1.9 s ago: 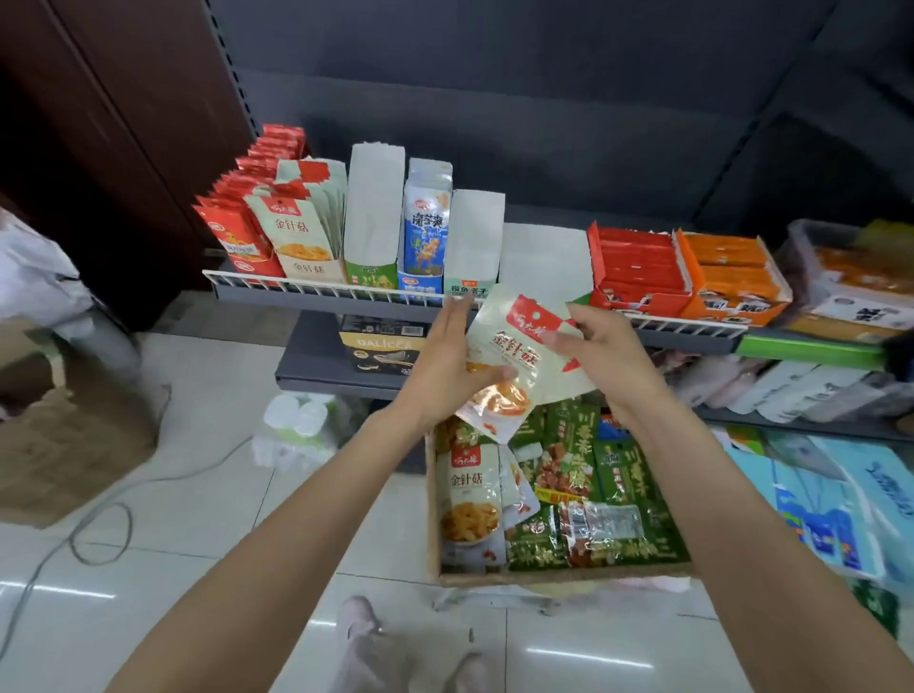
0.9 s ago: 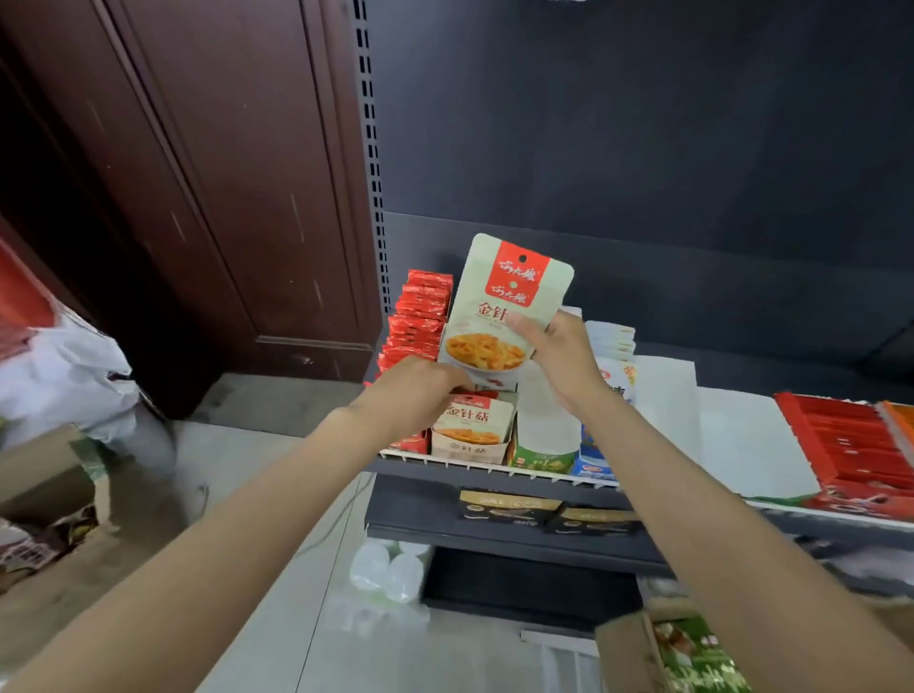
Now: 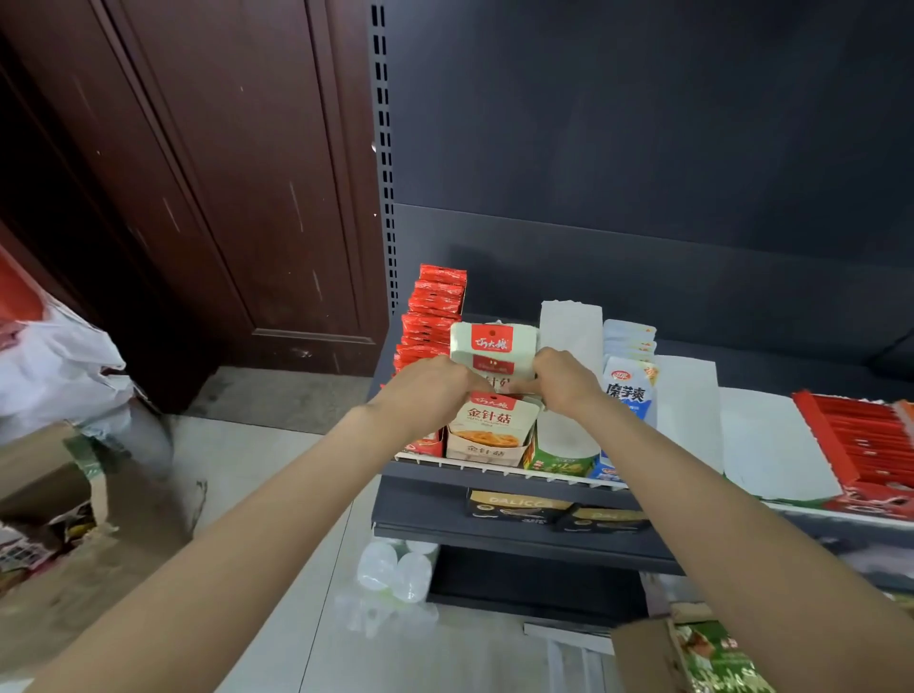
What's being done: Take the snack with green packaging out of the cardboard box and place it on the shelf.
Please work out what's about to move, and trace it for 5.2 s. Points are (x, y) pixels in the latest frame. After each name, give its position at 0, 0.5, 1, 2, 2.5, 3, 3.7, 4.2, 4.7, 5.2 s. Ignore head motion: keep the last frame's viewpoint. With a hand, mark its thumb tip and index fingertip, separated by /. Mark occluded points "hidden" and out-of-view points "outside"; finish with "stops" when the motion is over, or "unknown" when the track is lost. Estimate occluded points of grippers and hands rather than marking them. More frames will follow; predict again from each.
pale enoki mushroom snack packet: hidden hidden hidden outside outside outside (871, 586) (624, 295) (531, 323) (500, 360)
pale enoki mushroom snack packet: hidden hidden hidden hidden outside (885, 674) hidden hidden hidden hidden
left hand: (465, 393)/(499, 374) (482, 391)/(494, 375) (636, 501)/(642, 483) outside outside/(847, 681) (881, 682)/(871, 634) (796, 576)/(754, 494) (532, 379)/(503, 314) (468, 391)/(497, 381) (469, 391)/(498, 375)
right hand: (505, 390)/(522, 372) (522, 359)/(521, 356) (674, 493)/(653, 485) outside outside outside (889, 525)/(871, 502) (617, 299)/(619, 288) (528, 329)/(524, 314) (501, 382)/(505, 365)

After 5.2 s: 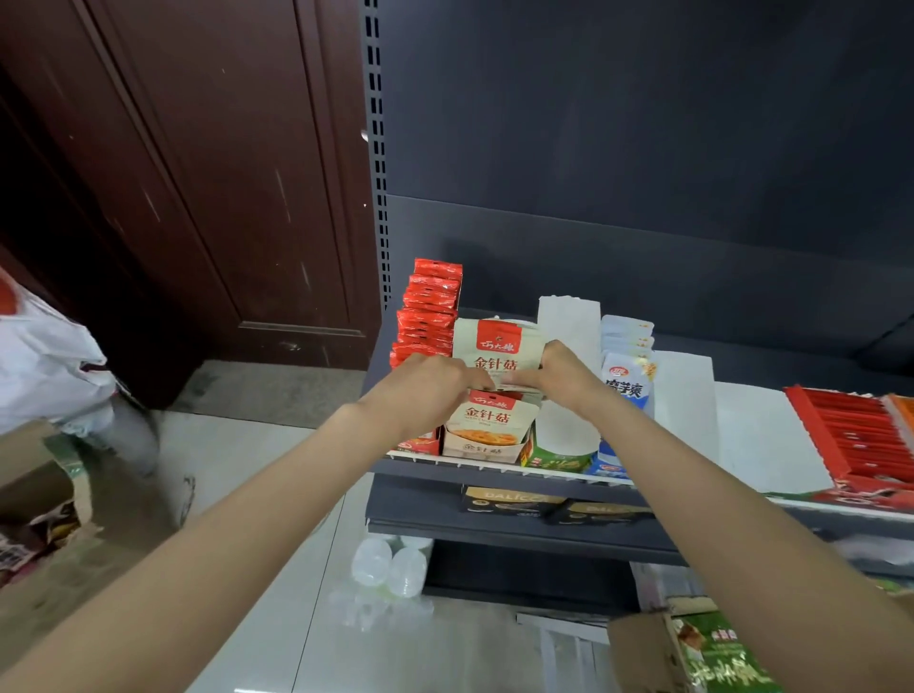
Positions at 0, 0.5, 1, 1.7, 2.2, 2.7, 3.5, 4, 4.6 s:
pale enoki mushroom snack packets: outside outside outside outside outside outside (852, 672) (837, 652) (893, 623)
left hand: (467, 389)/(496, 373) (488, 388)/(497, 353) (681, 529)/(672, 514) outside outside outside (891, 682)/(852, 669) (890, 656)/(858, 622) outside
right hand: (499, 380)/(502, 362) (528, 361)/(524, 370) (715, 515)/(694, 502) outside/(778, 692) outside outside outside outside outside

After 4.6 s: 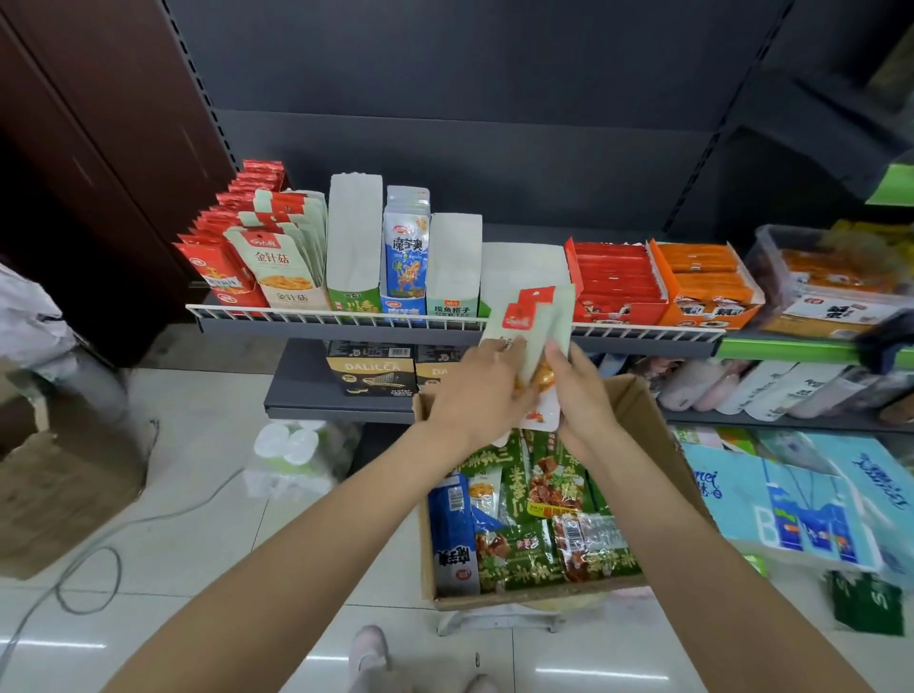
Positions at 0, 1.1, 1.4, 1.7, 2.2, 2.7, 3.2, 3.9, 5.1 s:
pale enoki mushroom snack packets: (520, 350) (245, 129) (236, 141) (243, 175) (248, 184) (248, 187) (263, 200) (281, 206) (273, 205)
pale enoki mushroom snack packet: (546, 336) (268, 88) (253, 99) (254, 135) hidden hidden hidden hidden hidden
left hand: (532, 375)/(519, 332) (238, 144)/(238, 137) (225, 153)/(227, 150) (226, 162)/(227, 148) (226, 153)/(220, 155) (216, 149)/(224, 158) (241, 189)/(250, 187) (240, 201)/(246, 164) (275, 201)/(292, 201)
right hand: (546, 343)/(533, 332) (279, 141)/(271, 127) (263, 153)/(260, 140) (273, 186)/(276, 178) (288, 190)/(297, 192) (301, 202)/(290, 199) (276, 187)/(297, 170) (300, 196)/(303, 184) (321, 197)/(312, 187)

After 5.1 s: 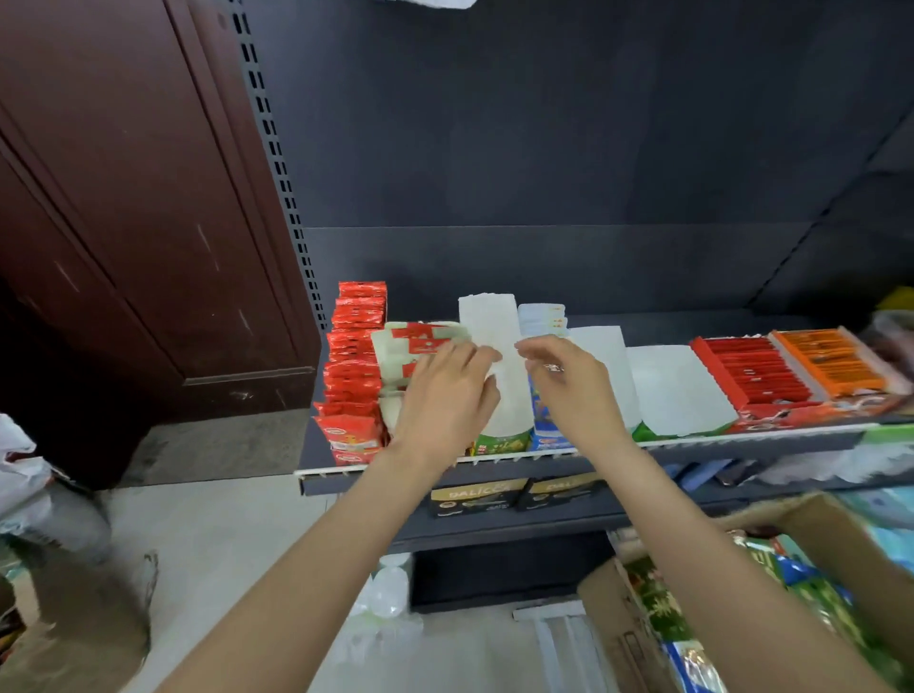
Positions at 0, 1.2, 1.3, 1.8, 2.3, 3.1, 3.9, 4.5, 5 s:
pale enoki mushroom snack packet: hidden (727, 683) (746, 667) (829, 589) (779, 493) (459, 337) (443, 322) (445, 350) (432, 349)
green snack packet: hidden (705, 600) (705, 597) (753, 581) (716, 488) (414, 321) (350, 308) (377, 320) (544, 329)
left hand: (487, 373)/(492, 364) (692, 645)/(672, 562) (690, 643)/(664, 560) (734, 552)/(732, 560) (719, 448)/(700, 421) (435, 308)/(460, 300) (352, 284)/(348, 279) (370, 291)/(374, 299) (482, 338)/(464, 288)
right hand: (532, 359)/(513, 345) (724, 651)/(737, 653) (753, 628)/(758, 631) (860, 575)/(856, 570) (784, 489)/(771, 467) (452, 340)/(472, 320) (443, 328)/(447, 315) (457, 336)/(440, 325) (545, 347)/(544, 332)

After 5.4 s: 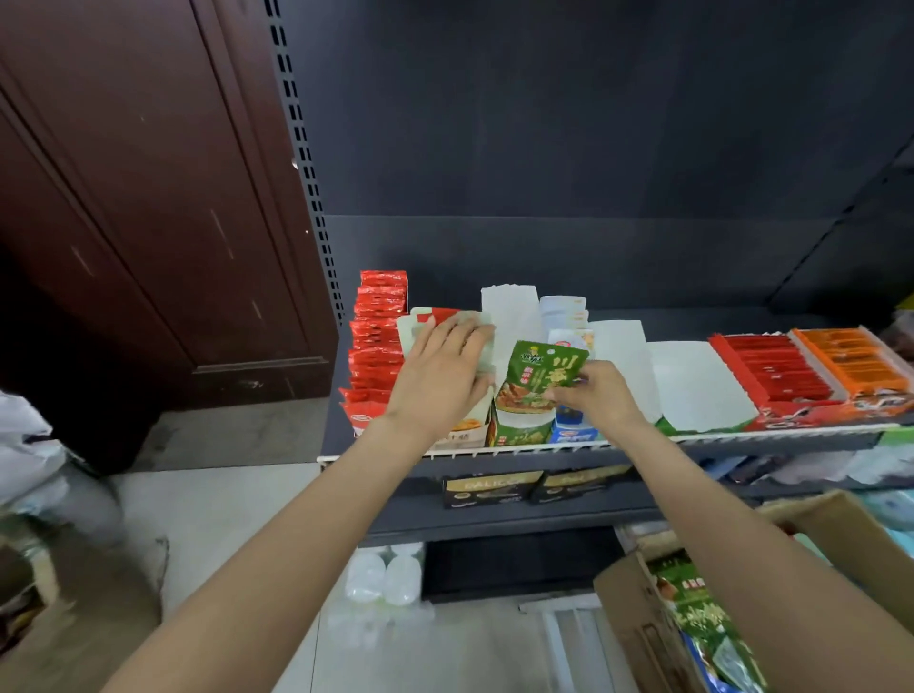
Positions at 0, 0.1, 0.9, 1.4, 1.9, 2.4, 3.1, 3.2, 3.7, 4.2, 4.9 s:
green snack packet: (538, 377) (534, 384) (530, 403) (539, 405) (539, 405) (539, 405) (539, 405) (539, 405) (533, 406) (534, 412) (537, 414)
green snack packet: hidden hidden hidden hidden (710, 594) (719, 554) (671, 425) (649, 388) (599, 294) (539, 392) (534, 399)
green snack packet: hidden hidden hidden hidden (775, 581) (806, 584) (662, 411) (648, 369) hidden hidden hidden
left hand: (490, 369)/(488, 322) (491, 369)/(489, 322) (513, 387)/(520, 358) (736, 523)/(736, 510) (716, 626)/(703, 550) (755, 529)/(746, 530) (616, 404)/(604, 373) (558, 389)/(555, 342) (523, 385)/(531, 380) (525, 395)/(522, 393) (527, 387)/(530, 380)
right hand: (545, 397)/(548, 387) (540, 401)/(542, 393) (535, 405)/(534, 376) (751, 531)/(743, 513) (787, 638)/(770, 564) (806, 595)/(807, 556) (691, 433)/(693, 412) (666, 396)/(668, 380) (600, 304)/(603, 292) (544, 386)/(540, 385) (544, 385)/(530, 390)

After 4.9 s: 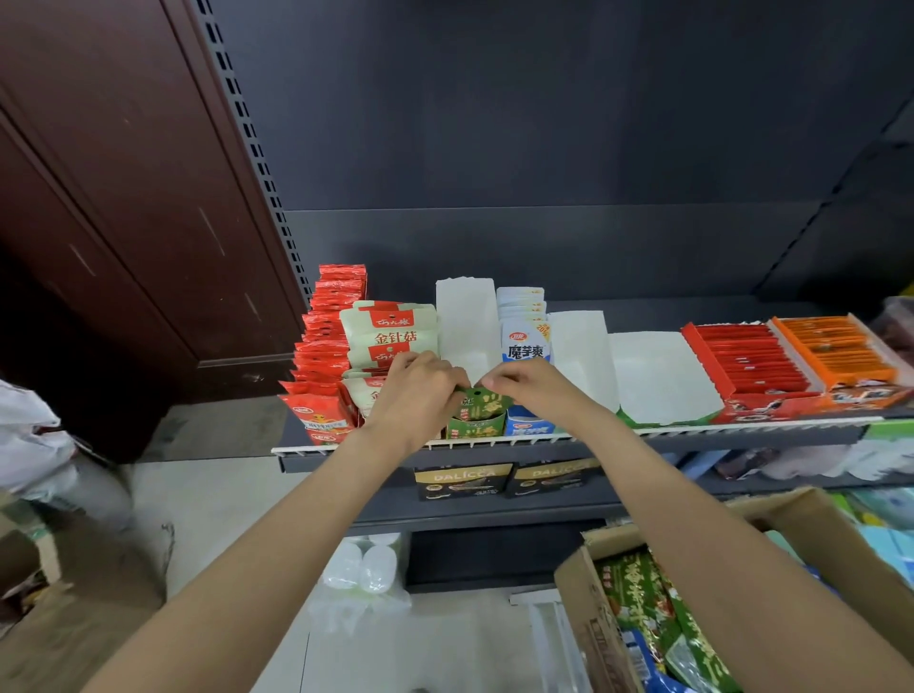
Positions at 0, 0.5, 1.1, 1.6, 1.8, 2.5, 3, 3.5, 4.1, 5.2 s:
green snack packet: hidden hidden (794, 601) (825, 589) (881, 563) (671, 437) (537, 304) (481, 345) (480, 362) hidden
green snack packet: hidden hidden hidden (717, 580) (758, 556) (639, 416) hidden hidden hidden hidden
left hand: (464, 380)/(472, 373) (550, 425)/(547, 407) (704, 640)/(702, 563) (701, 603)/(729, 576) (723, 549)/(723, 547) (672, 441)/(648, 442) (467, 401)/(461, 385) (456, 386)/(465, 388) (454, 380)/(465, 375) (525, 408)/(521, 395)
right hand: (482, 378)/(472, 384) (590, 404)/(578, 409) (781, 641)/(809, 573) (804, 592)/(840, 547) (867, 544)/(906, 526) (677, 400)/(689, 373) (545, 299)/(541, 290) (479, 343)/(477, 335) (485, 372)/(483, 375) (554, 367)/(544, 371)

